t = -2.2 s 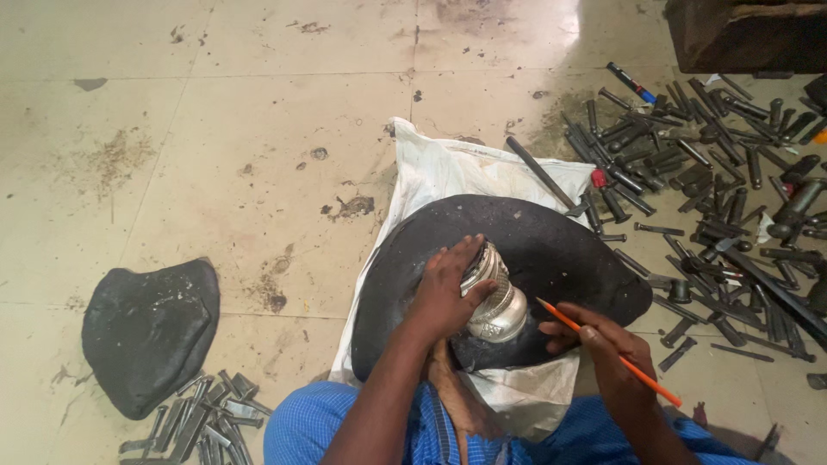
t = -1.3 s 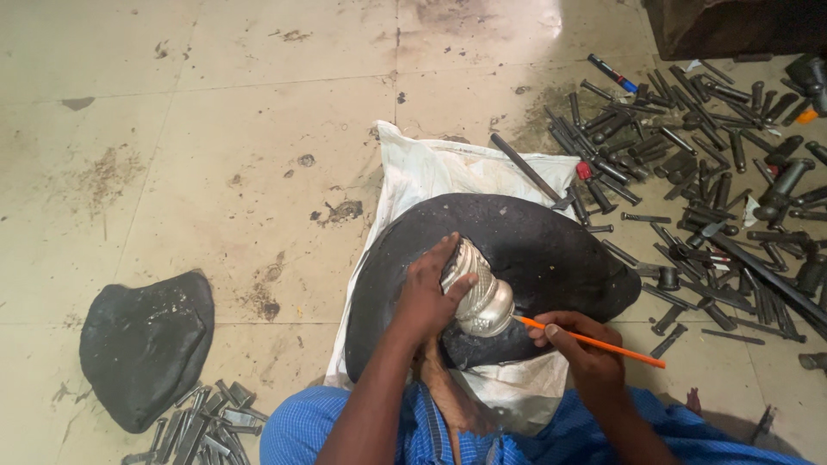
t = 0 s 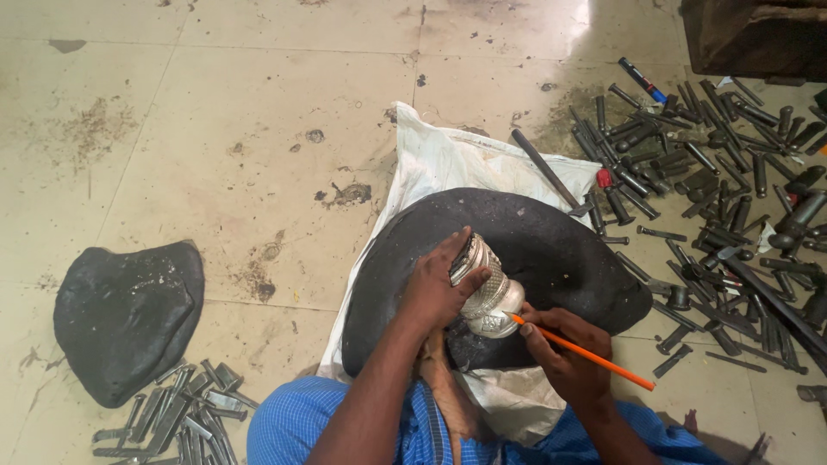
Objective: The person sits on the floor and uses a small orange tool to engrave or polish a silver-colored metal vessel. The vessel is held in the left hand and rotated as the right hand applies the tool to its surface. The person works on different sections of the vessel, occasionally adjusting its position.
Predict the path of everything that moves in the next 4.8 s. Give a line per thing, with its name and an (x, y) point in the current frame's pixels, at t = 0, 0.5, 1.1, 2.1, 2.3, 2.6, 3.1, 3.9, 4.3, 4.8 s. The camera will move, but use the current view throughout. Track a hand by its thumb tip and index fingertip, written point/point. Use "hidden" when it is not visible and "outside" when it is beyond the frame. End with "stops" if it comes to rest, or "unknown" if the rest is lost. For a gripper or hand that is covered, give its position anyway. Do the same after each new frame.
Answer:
ornate silver metal vessel: (487, 288) (487, 288) (486, 287) (483, 290) (482, 290) (480, 290) (475, 295) (460, 307) stops
left hand: (491, 272)/(466, 230) (493, 273)/(468, 231) (492, 276)/(467, 232) (483, 282)/(464, 235) (481, 282)/(463, 234) (477, 286)/(461, 236) (470, 294)/(457, 243) (444, 323)/(443, 258) stops
right hand: (526, 323)/(525, 316) (526, 323)/(526, 315) (523, 326)/(525, 320) (517, 332)/(519, 324) (530, 323)/(530, 312) (519, 330)/(519, 321) (523, 330)/(521, 325) (516, 341)/(512, 334) (516, 333)/(515, 323) (523, 323)/(519, 316)

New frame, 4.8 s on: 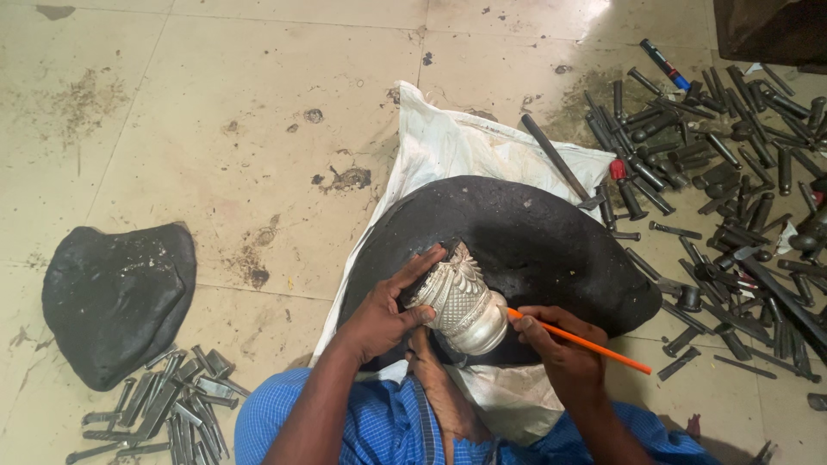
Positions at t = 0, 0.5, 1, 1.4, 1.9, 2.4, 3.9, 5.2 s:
orange pencil: (576, 340) (578, 331) (592, 339) (539, 363) (542, 368) (573, 374) (565, 370) (572, 351)
left hand: (441, 320)/(441, 251) (441, 320)/(441, 252) (453, 311)/(449, 241) (471, 263)/(440, 239) (482, 267)/(474, 230) (487, 268)/(475, 231) (479, 272)/(471, 236) (476, 274)/(467, 237)
right hand: (525, 321)/(521, 313) (537, 315)/(527, 306) (564, 315)/(547, 299) (499, 340)/(497, 317) (511, 338)/(514, 315) (532, 342)/(523, 325) (513, 343)/(511, 328) (528, 326)/(523, 320)

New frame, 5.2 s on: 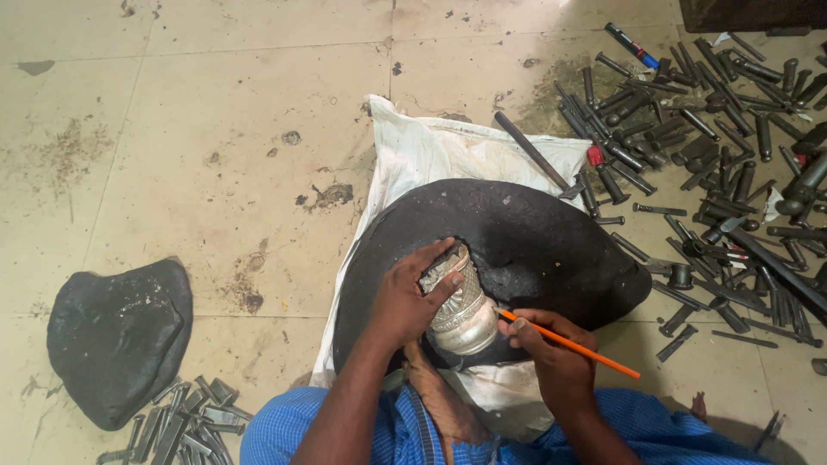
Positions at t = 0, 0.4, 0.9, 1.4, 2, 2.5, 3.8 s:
ornate silver metal vessel: (456, 302) (456, 304) (443, 310) (475, 317) (479, 318) stops
orange pencil: (567, 342) (573, 339) (499, 349) (519, 366) (584, 383) (582, 383) (590, 372)
left hand: (461, 276)/(449, 241) (457, 281)/(447, 243) (434, 300)/(429, 257) (470, 289)/(451, 252) (476, 282)/(461, 250) (484, 272)/(468, 245) (480, 282)/(462, 251)
right hand: (521, 321)/(516, 316) (526, 318)/(522, 307) (448, 366)/(480, 297) (486, 369)/(511, 311) (527, 356)/(520, 346) (521, 362)/(522, 346) (526, 354)/(524, 342)

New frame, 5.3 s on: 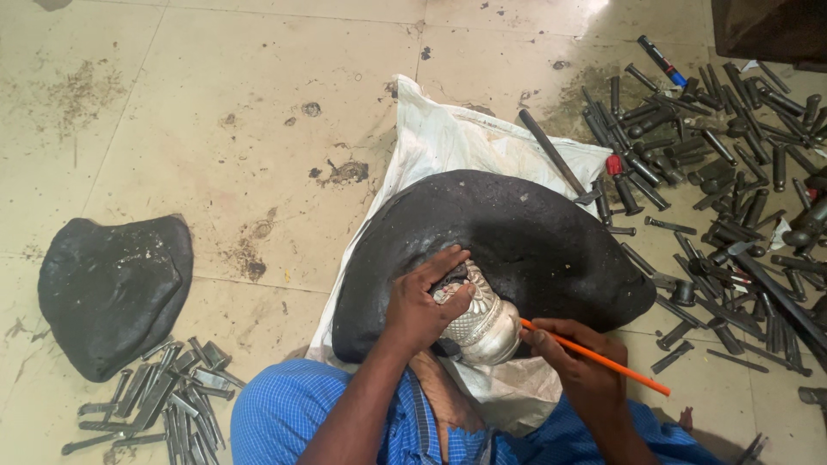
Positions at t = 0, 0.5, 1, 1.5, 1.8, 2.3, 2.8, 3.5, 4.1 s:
ornate silver metal vessel: (478, 315) (478, 317) (475, 319) (471, 321) (471, 322) (498, 299) stops
orange pencil: (593, 357) (591, 358) (589, 361) (587, 345) (519, 355) (566, 361) (574, 392) (558, 396) (561, 393)
left hand: (472, 291)/(465, 255) (472, 292)/(465, 256) (467, 299)/(461, 259) (458, 303)/(442, 257) (465, 291)/(440, 262) (508, 274)/(478, 241) (513, 276)/(482, 244) (514, 275)/(480, 241) (506, 279)/(477, 243)
right hand: (533, 341)/(528, 331) (530, 346)/(525, 335) (530, 347)/(525, 335) (548, 327)/(543, 303) (471, 382)/(499, 308) (536, 343)/(551, 303) (520, 353)/(527, 337) (510, 355)/(516, 340) (514, 356)/(518, 336)

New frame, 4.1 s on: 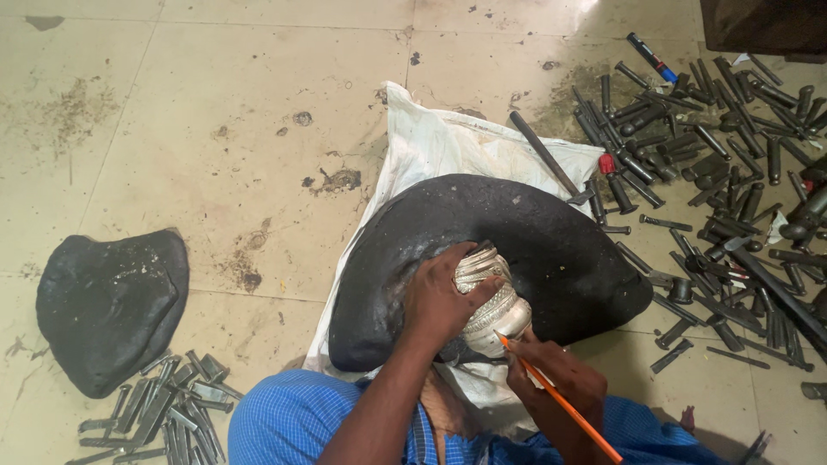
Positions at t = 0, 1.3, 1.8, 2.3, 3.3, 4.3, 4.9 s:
ornate silver metal vessel: (490, 301) (483, 306) (479, 306) (482, 306) (486, 281) (502, 278) (501, 278)
orange pencil: (558, 397) (589, 372) (591, 367) (614, 354) (605, 366) (582, 375) (564, 387)
left hand: (500, 283)/(471, 248) (491, 289)/(465, 250) (481, 297)/(457, 255) (488, 289)/(464, 250) (500, 224)/(472, 225) (508, 218)/(474, 222) (509, 218)/(471, 221)
right hand: (510, 360)/(514, 340) (526, 347)/(527, 336) (534, 344)/(529, 330) (576, 327)/(561, 316) (560, 333)/(551, 320) (539, 342)/(541, 326) (519, 352)/(521, 338)

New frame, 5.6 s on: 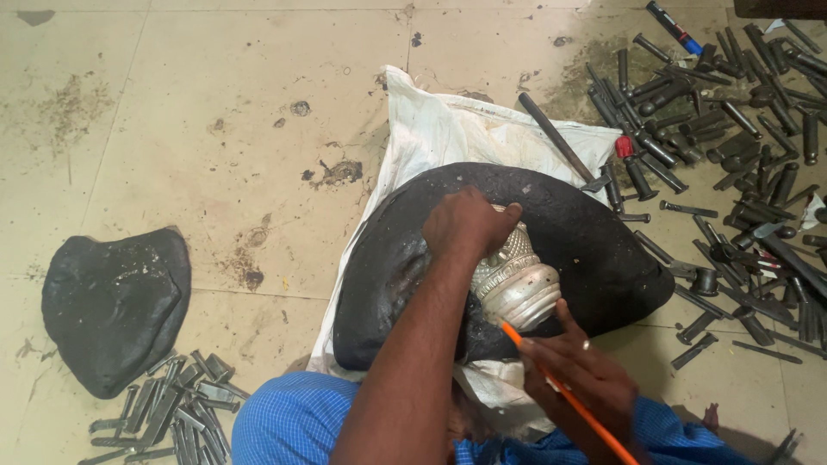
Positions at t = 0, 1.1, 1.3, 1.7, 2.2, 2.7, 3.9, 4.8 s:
ornate silver metal vessel: (513, 273) (499, 278) (506, 279) (497, 297) (499, 312) (504, 299) (551, 357) (552, 362)
orange pencil: (569, 395) (597, 332) (585, 333) (565, 346) (563, 366) (546, 304) (630, 358) (643, 374)
left hand: (520, 209)/(476, 212) (506, 214)/(475, 222) (489, 221)/(465, 226) (462, 275)/(422, 248) (503, 329)/(476, 233) (528, 355)/(471, 283) (529, 388)/(508, 293) (569, 437)/(494, 301)
right hand: (524, 357)/(525, 342) (569, 316)/(569, 287) (543, 329)/(564, 285) (542, 332)/(557, 309) (538, 357)/(559, 325) (514, 311)/(542, 270) (595, 342)/(603, 309) (623, 347)/(596, 332)

